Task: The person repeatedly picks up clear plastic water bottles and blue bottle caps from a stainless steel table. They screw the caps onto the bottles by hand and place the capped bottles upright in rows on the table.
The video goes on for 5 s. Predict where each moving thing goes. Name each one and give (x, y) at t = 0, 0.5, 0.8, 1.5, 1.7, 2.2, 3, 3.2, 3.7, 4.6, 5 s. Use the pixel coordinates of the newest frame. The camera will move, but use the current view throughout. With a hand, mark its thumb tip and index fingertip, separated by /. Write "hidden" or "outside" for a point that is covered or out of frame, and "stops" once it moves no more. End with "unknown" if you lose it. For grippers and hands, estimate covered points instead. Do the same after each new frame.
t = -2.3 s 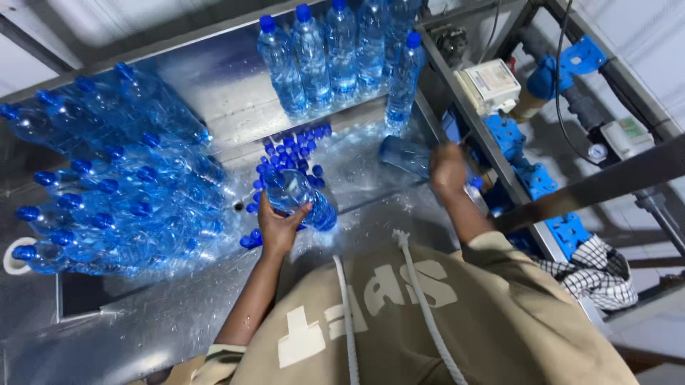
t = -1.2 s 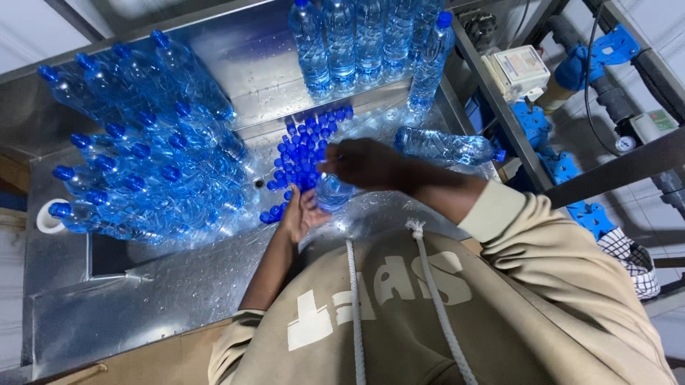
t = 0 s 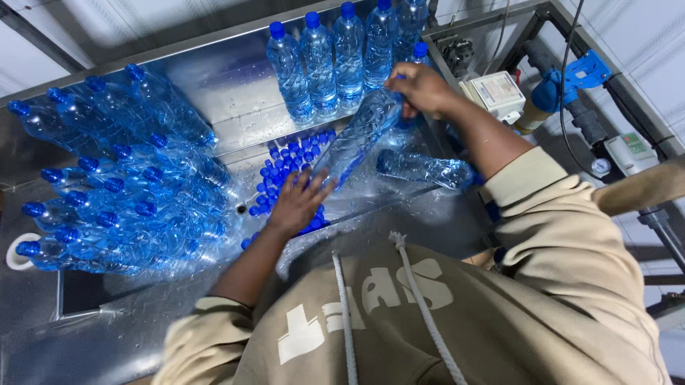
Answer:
clear plastic water bottle: (359, 134) (383, 112) (379, 99) stops
clear plastic water bottle: (426, 169) (426, 169) (418, 165) (365, 124) (352, 108) stops
clear plastic water bottle: (177, 230) (177, 230) (177, 230) (177, 230) (177, 230) (177, 230) (177, 230) (177, 230) (177, 230) (178, 235) (189, 235)
blue bottle cap: (400, 77) (393, 76) (382, 66) stops
left hand: (312, 212)/(339, 186) (299, 211)/(281, 183) (291, 223)/(271, 196) (303, 232)/(283, 220) (302, 233)/(284, 223) (300, 235)/(280, 226) (301, 234)/(282, 228) (299, 232)/(281, 224) (294, 230)/(280, 219) (201, 234)/(156, 227) (173, 245)/(181, 246)
right hand: (383, 93)/(385, 99) (374, 78)/(385, 67) (396, 187)/(400, 146) (353, 148)/(338, 139) (349, 140)/(335, 130) (322, 148)/(332, 140) (313, 158)/(332, 156) (320, 155)/(314, 135) (284, 163)/(278, 142) (131, 229)/(120, 223) (168, 223)/(161, 211)

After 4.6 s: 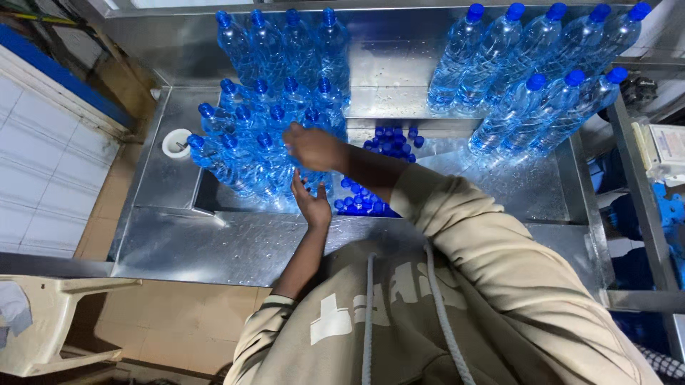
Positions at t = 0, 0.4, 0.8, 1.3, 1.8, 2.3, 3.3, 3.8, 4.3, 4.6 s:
clear plastic water bottle: (310, 174) (318, 178) (377, 183) (445, 180) (439, 174) (456, 180) (581, 142) (581, 151) stops
clear plastic water bottle: (315, 123) (315, 123) (315, 123) (315, 123) (315, 123) (315, 123) (315, 123) (315, 123) (319, 146) (317, 149)
blue bottle cap: hidden hidden hidden hidden (531, 141) (569, 129) (624, 110) (631, 123) stops
left hand: (323, 180)/(292, 160) (297, 182)/(296, 185) (332, 171)/(336, 169) (410, 181)/(423, 208) (390, 174)/(402, 188) (408, 155)/(403, 173) (420, 200)/(399, 157) (379, 201)/(361, 175) (331, 158)/(301, 138) (332, 164)/(295, 132)
right hand: (282, 154)/(275, 146) (315, 160)/(314, 147) (428, 157)/(408, 146) (504, 135)/(475, 134) (516, 141)/(503, 133) (532, 171)/(533, 161) (592, 113)/(609, 100) (460, 168)/(450, 159) (398, 186)/(397, 179) (335, 142)/(342, 138)

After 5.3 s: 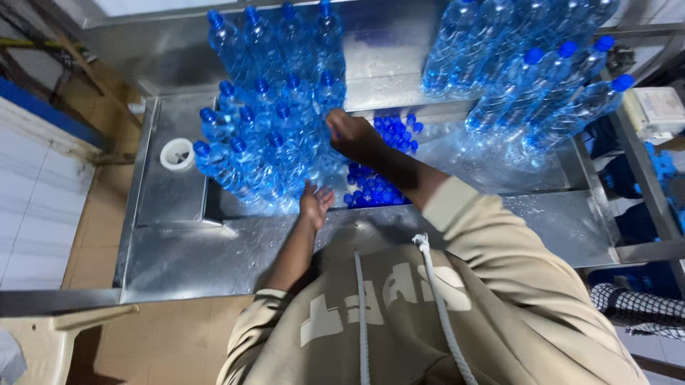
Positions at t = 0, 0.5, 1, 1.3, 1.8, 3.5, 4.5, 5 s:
clear plastic water bottle: (324, 166) (425, 157) (465, 172) (447, 190) (443, 193) (455, 194) (577, 146) (577, 146)
clear plastic water bottle: (331, 98) (331, 98) (331, 98) (331, 98) (331, 98) (331, 98) (331, 98) (330, 114)
blue bottle cap: hidden (499, 141) (538, 132) hidden hidden (523, 197) (614, 111) (621, 112)
left hand: (307, 176)/(317, 180) (380, 156)/(369, 147) (444, 224)/(434, 170) (450, 228)/(434, 184) (444, 231)/(431, 200) (471, 207)/(473, 179) (408, 195)/(411, 177) (346, 119)/(310, 106)
right hand: (330, 125)/(322, 119) (496, 116)/(481, 126) (519, 121)/(508, 121) (471, 160)/(469, 154) (466, 184)/(459, 167) (511, 178)/(508, 197) (538, 122)/(550, 110) (431, 176)/(431, 172)

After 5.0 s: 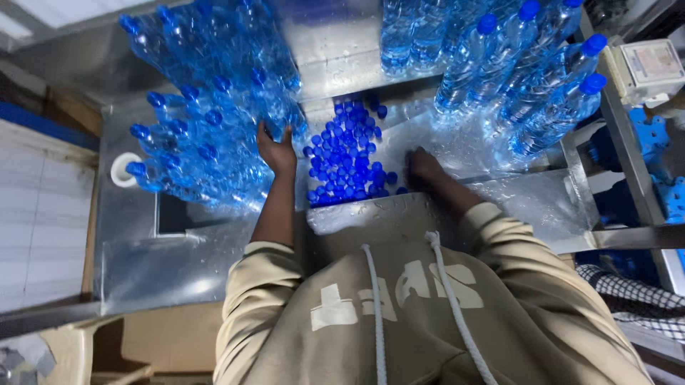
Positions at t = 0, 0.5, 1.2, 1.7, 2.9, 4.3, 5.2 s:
clear plastic water bottle: (278, 110) (287, 105) (386, 182) (393, 156) (415, 162) (507, 89) (507, 89)
clear plastic water bottle: (273, 43) (273, 43) (273, 43) (273, 43) (273, 43) (273, 43) (260, 30)
blue bottle cap: hidden (417, 147) hidden hidden hidden (539, 52) (539, 52)
left hand: (293, 115)/(251, 106) (309, 97)/(258, 87) (406, 199)/(385, 154) (335, 156)/(344, 162) (371, 173)/(364, 155) (338, 187)/(328, 175) (277, 10)/(216, 13)
right hand: (396, 164)/(397, 160) (407, 149)/(411, 148) (386, 164)/(388, 158) (440, 141)/(433, 131) (478, 147)/(477, 149) (439, 127)/(465, 121) (394, 164)/(404, 165)

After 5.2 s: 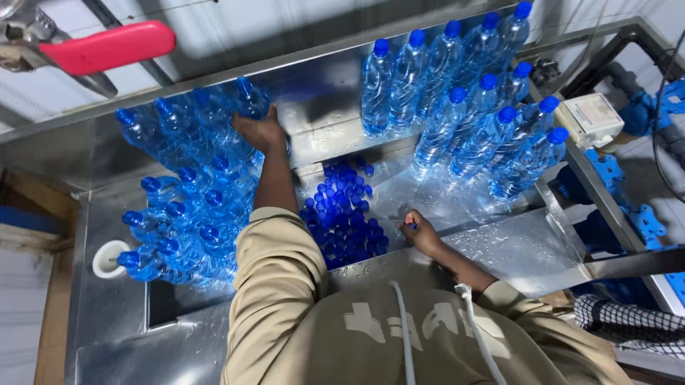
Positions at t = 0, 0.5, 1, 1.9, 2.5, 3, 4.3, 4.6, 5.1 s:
clear plastic water bottle: (255, 110) (359, 182) (414, 234) (410, 223) (423, 215) (482, 182) (509, 188) stops
clear plastic water bottle: (219, 251) (219, 251) (219, 251) (219, 251) (219, 251) (219, 251) (230, 243) (277, 223) (384, 247)
blue bottle cap: (413, 226) (386, 165) (417, 182) (472, 212) (492, 205) (517, 151) (537, 163) stops
blue bottle cap: hidden hidden hidden hidden hidden hidden hidden (378, 195) (413, 205)
left hand: (269, 92)/(212, 99) (371, 180)/(362, 173) (432, 249)/(409, 204) (350, 209)/(353, 213) (367, 214)/(362, 211) (403, 236)/(396, 201) (246, 227)/(198, 249) (309, 229)/(265, 230) (407, 239)/(374, 211)
right hand: (390, 219)/(399, 218) (382, 172)/(384, 181) (411, 208)/(405, 203) (465, 203)/(474, 196) (489, 189)/(478, 207) (496, 155)/(506, 148) (369, 246)/(362, 240) (352, 209)/(360, 196) (374, 208)/(372, 206)

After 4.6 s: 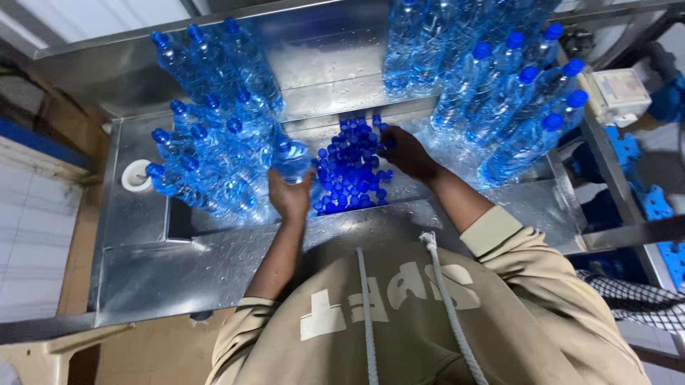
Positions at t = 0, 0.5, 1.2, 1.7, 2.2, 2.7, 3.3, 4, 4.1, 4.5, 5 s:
clear plastic water bottle: (289, 160) (388, 192) (410, 174) (411, 179) (409, 175) (430, 109) (435, 97) (429, 99) stops
clear plastic water bottle: (250, 149) (250, 149) (250, 149) (250, 149) (250, 149) (250, 149) (250, 149) (250, 149) (250, 149) (250, 149) (303, 157)
blue bottle cap: (387, 141) (423, 156) (469, 175) (474, 172) (456, 129) (437, 82) (443, 71) (445, 60) stops
blue bottle cap: hidden hidden hidden hidden hidden hidden hidden hidden hidden (381, 186) (373, 121)
left hand: (319, 170)/(278, 166) (411, 187)/(382, 158) (369, 174)/(352, 151) (363, 156)/(356, 157) (378, 187)/(361, 162) (358, 195)/(336, 165) (346, 195)/(325, 178) (323, 200)/(314, 197) (326, 200)/(316, 199) (274, 145)/(221, 154) (321, 160)/(287, 148)
right hand: (361, 152)/(371, 143) (382, 151)/(380, 148) (466, 153)/(455, 158) (466, 165)/(463, 156) (456, 153)/(453, 177) (416, 83)/(430, 71) (407, 104)/(457, 117) (401, 131)/(439, 128) (384, 161)/(390, 162) (377, 185)/(372, 187) (358, 155)/(357, 143)

